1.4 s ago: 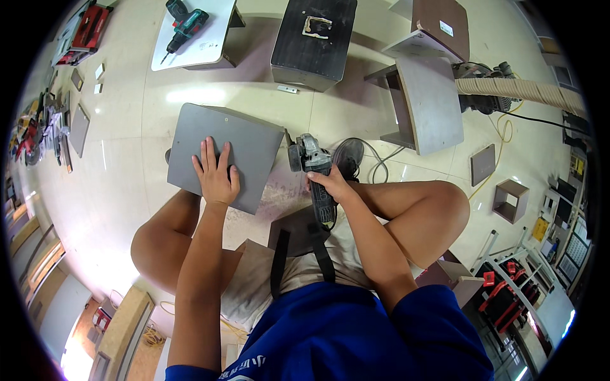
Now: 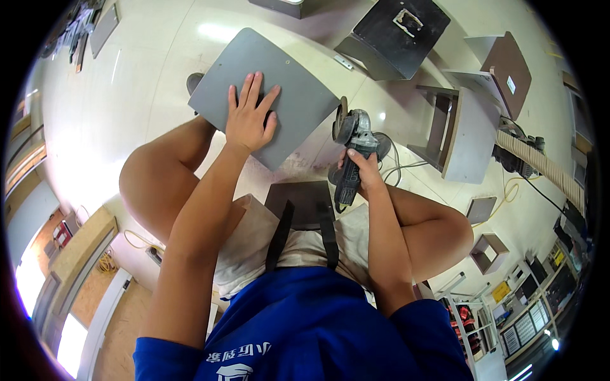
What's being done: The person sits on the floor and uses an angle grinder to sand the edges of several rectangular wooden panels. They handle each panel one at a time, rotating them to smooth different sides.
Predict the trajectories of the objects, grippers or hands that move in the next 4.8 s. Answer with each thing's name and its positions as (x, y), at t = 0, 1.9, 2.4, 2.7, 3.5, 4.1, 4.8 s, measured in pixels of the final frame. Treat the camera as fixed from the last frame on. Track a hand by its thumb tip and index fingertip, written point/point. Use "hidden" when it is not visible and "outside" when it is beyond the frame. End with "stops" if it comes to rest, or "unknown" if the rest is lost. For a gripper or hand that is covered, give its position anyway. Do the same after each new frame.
grey and black angle grinder: (355, 152) (379, 140) (387, 142) (386, 140) (390, 132) (377, 149) (351, 153)
right hand: (347, 151)/(348, 150) (371, 139)/(372, 135) (378, 142)/(379, 139) (377, 139)/(378, 134) (381, 132)/(381, 126) (368, 147)/(369, 144) (342, 146)/(342, 150)

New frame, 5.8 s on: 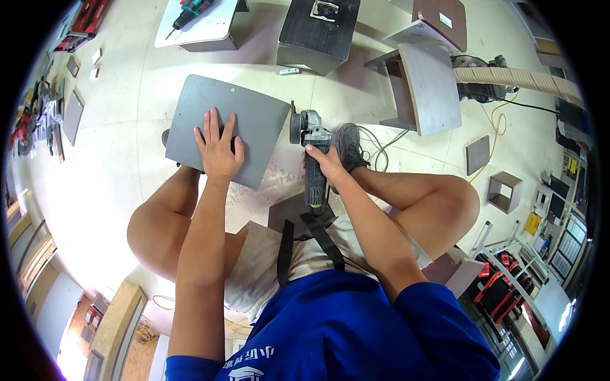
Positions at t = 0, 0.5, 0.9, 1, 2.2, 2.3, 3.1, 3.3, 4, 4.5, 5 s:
grey and black angle grinder: (315, 151) (313, 153) (317, 155) (317, 151) (328, 141) (329, 141) (328, 148) (326, 147) (331, 151) (328, 135) (340, 125)
right hand: (306, 146)/(307, 152) (304, 149)/(304, 154) (308, 152)/(309, 156) (309, 148)/(309, 153) (318, 136)/(320, 141) (319, 136)/(321, 140) (319, 144)/(323, 146) (317, 143)/(321, 145) (321, 146)/(326, 147) (320, 131)/(322, 136) (328, 125)/(332, 126)

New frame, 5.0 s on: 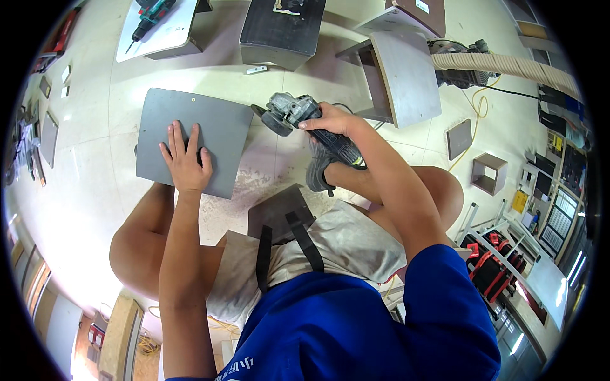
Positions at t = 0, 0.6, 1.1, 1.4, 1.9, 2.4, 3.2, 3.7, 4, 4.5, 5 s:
grey and black angle grinder: (311, 124) (312, 127) (306, 127) (301, 147) (289, 147) (284, 152) (278, 151) (275, 149) (273, 160) stops
right hand: (298, 126)/(302, 125) (300, 128)/(305, 129) (295, 127)/(300, 129) (290, 144)/(295, 145) (280, 140)/(280, 150) (276, 146)/(274, 154) (267, 146)/(268, 150) (265, 144)/(266, 148) (263, 155)/(265, 157) stops

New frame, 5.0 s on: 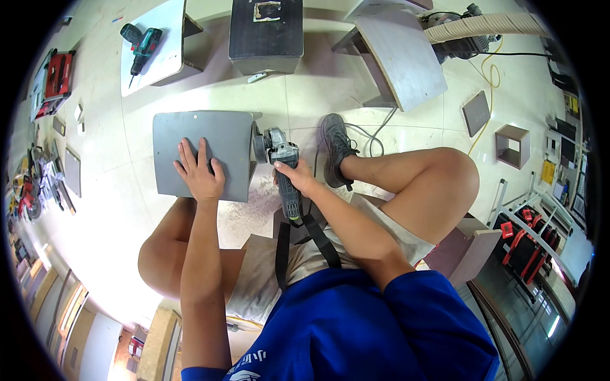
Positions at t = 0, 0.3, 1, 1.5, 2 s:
grey and black angle grinder: (285, 167) (286, 154) (291, 159) (292, 158) (294, 146)
right hand: (274, 161)/(276, 165) (275, 152)/(277, 155) (280, 155)/(282, 159) (280, 156)/(283, 157) (284, 146)/(286, 149)

